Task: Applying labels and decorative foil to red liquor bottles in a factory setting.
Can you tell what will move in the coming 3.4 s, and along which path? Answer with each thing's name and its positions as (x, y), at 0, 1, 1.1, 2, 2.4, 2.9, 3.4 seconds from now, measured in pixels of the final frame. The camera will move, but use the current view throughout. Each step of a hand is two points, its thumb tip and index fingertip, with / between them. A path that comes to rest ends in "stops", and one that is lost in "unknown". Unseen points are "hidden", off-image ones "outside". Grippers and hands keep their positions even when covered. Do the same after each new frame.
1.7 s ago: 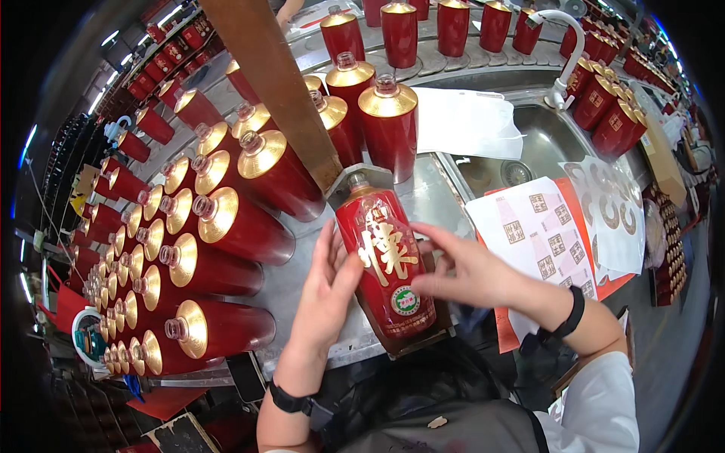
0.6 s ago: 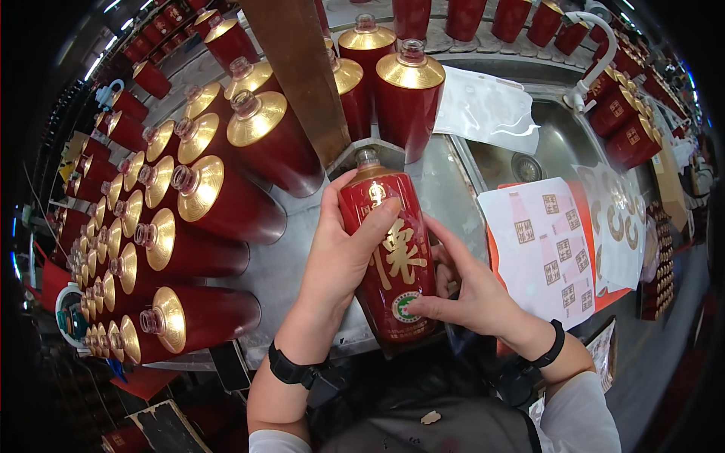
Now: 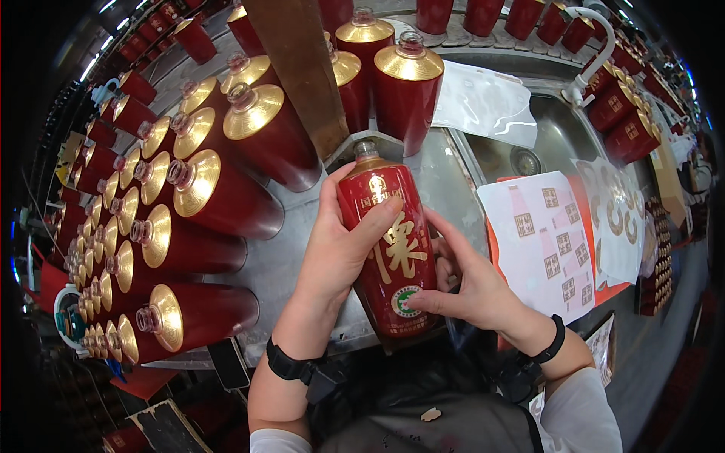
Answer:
blue squeegee: (458, 328) hidden hidden (465, 311) (465, 286) (465, 285) (451, 168)
left hand: (395, 199)/(364, 167) (371, 187)/(360, 170) (345, 188)/(363, 173) (385, 245)/(365, 199) (372, 200)/(368, 182) (366, 205)/(365, 183) (410, 274)/(339, 204)
right hand: (411, 306)/(425, 211) (414, 300)/(424, 214) (423, 278)/(424, 212) (415, 285)/(414, 210) (409, 258)/(408, 187) (408, 263)/(411, 183) (455, 151)/(442, 128)

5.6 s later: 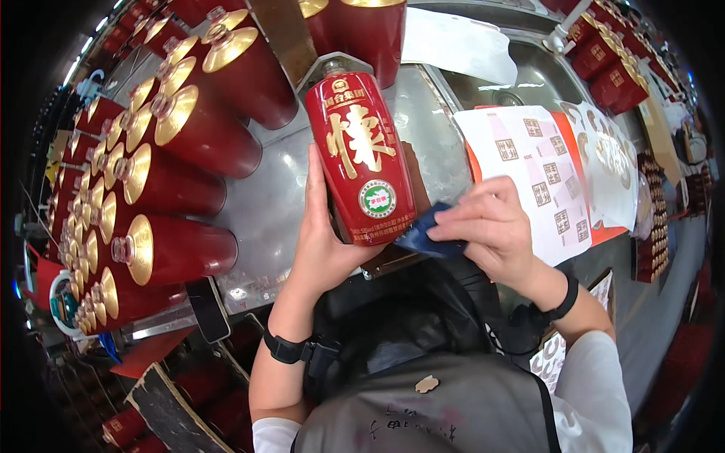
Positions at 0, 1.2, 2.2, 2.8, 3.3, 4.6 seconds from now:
blue squeegee: (431, 232) (401, 244) (353, 95) (394, 80) (334, 123) (397, 80)
left hand: (393, 235)/(310, 145) (397, 233)/(317, 144) (390, 238)/(320, 150) stops
right hand: (457, 236)/(434, 225) (433, 232)/(396, 229) (358, 83)/(352, 64) (389, 120)/(366, 106) (341, 99)/(336, 83) (410, 128)/(379, 111)

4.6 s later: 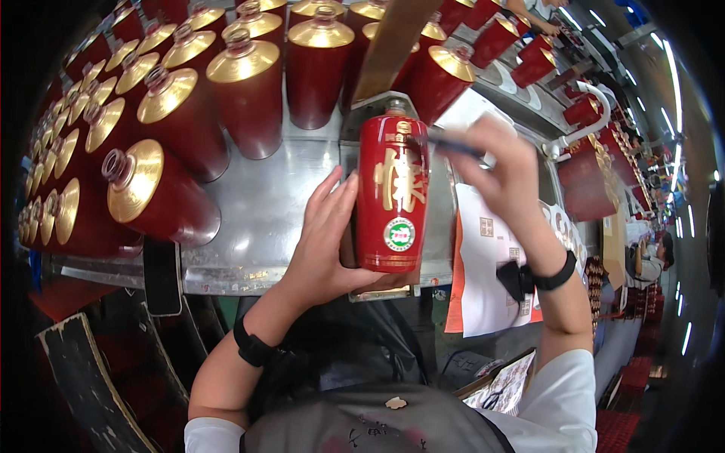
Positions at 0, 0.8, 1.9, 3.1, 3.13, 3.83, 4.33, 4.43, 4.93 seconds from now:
blue squeegee: (451, 146) (399, 304) (459, 114) (550, 231) (546, 234) (516, 233) (516, 213) (514, 193) (554, 228)
left hand: (384, 267)/(359, 174) (383, 265)/(369, 185) (376, 271)/(365, 196) (381, 265)/(403, 209) (384, 266)/(416, 218) (386, 266)/(395, 194) (381, 261)/(384, 192) (376, 261)/(378, 193) (378, 261)/(370, 190)
right hand: (440, 187)/(427, 163) (419, 313)/(398, 287) (435, 145)/(432, 127) (548, 203)/(538, 200) (551, 204)/(539, 204) (493, 215)/(504, 197) (493, 197)/(496, 187) (497, 177)/(502, 177) (530, 204)/(537, 225)

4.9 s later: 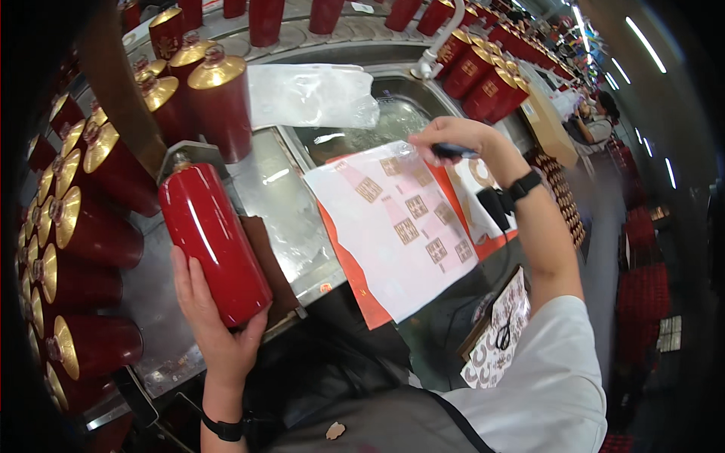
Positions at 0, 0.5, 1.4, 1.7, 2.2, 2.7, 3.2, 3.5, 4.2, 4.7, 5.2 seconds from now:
blue squeegee: (453, 151) (469, 172) (410, 156) (480, 221) (476, 281) (472, 285) (486, 307) (507, 314) (500, 335) (490, 331) (496, 321)
gold square decal on clear film: (436, 250) (436, 250) (436, 250) (436, 250) (436, 250) (436, 250) (457, 262) (474, 285) (420, 352) (404, 334) (394, 324)
gold square decal on clear film: (463, 250) (463, 250) (463, 250) (463, 250) (463, 250) (464, 253) (486, 270) (499, 270) (467, 309) (457, 293) (467, 277)
right hand: (411, 141)/(432, 159) (435, 154)/(436, 169) (369, 141)/(373, 156) (459, 190)/(464, 200) (471, 249)/(469, 265) (465, 253)/(463, 261) (479, 272)/(476, 274) (502, 272)/(506, 265) (461, 310)/(453, 303) (456, 299)/(451, 292) (464, 288)/(458, 282)

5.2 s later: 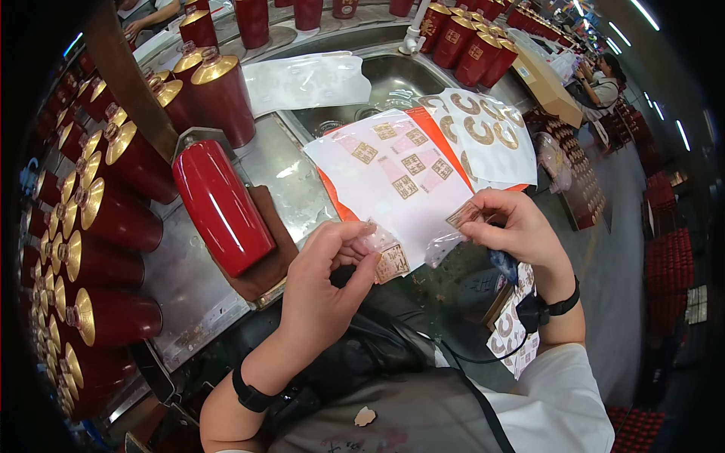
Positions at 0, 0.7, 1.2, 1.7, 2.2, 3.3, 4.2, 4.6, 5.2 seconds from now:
blue squeegee: (504, 264) (392, 294) (325, 215) (280, 161) (273, 159) hidden hidden hidden (285, 218)
gold square decal on clear film: (391, 263) (301, 238) (187, 212) (204, 167) (214, 172) (227, 185) (221, 185) stops
gold square decal on clear film: (463, 214) (464, 192) stops
left hand: (372, 259)/(368, 231) (299, 250)/(265, 214) (279, 258)/(202, 209) (248, 245)/(193, 198) (245, 202)/(216, 181) (205, 184)/(217, 178) (223, 190)/(209, 173) (229, 196)/(209, 174) (230, 193)/(210, 171)
right hand: (465, 231)/(460, 227) (331, 264)/(313, 233) (256, 204)/(236, 200) (230, 174)/(219, 152) (220, 167)/(221, 139) (243, 220)/(241, 149) (239, 223)/(243, 148) (250, 229)/(242, 148) (250, 229)/(244, 148)

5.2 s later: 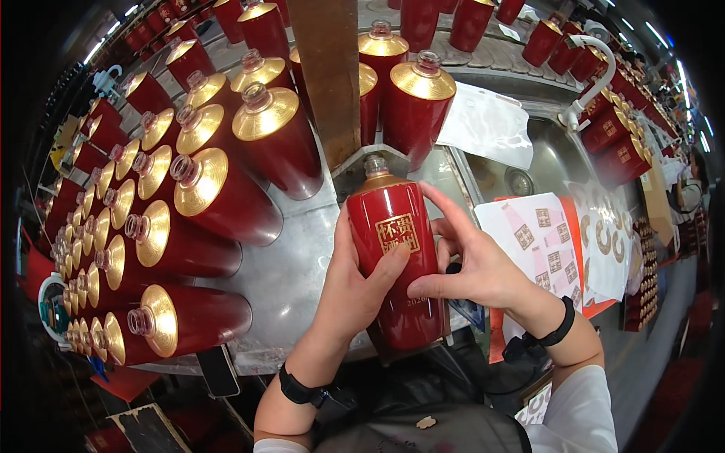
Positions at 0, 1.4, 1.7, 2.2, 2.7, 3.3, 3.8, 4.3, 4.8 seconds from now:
blue squeegee: (457, 297) (463, 312) (465, 311) (465, 312) (463, 313) (460, 315) (449, 328) (451, 326) (455, 323)
left hand: (405, 247)/(370, 196) (405, 241)/(374, 196) (405, 240)/(372, 195) (408, 243)/(374, 196) (408, 247)/(376, 198) (411, 275)/(350, 206) (416, 276)/(357, 205) stops
right hand: (416, 295)/(422, 189) (410, 296)/(425, 185) (411, 291)/(425, 186) (410, 291)/(424, 185) (413, 296)/(420, 189) (463, 310)/(460, 276) (448, 322)/(449, 297) (449, 320)/(454, 294) (450, 318)/(458, 291)

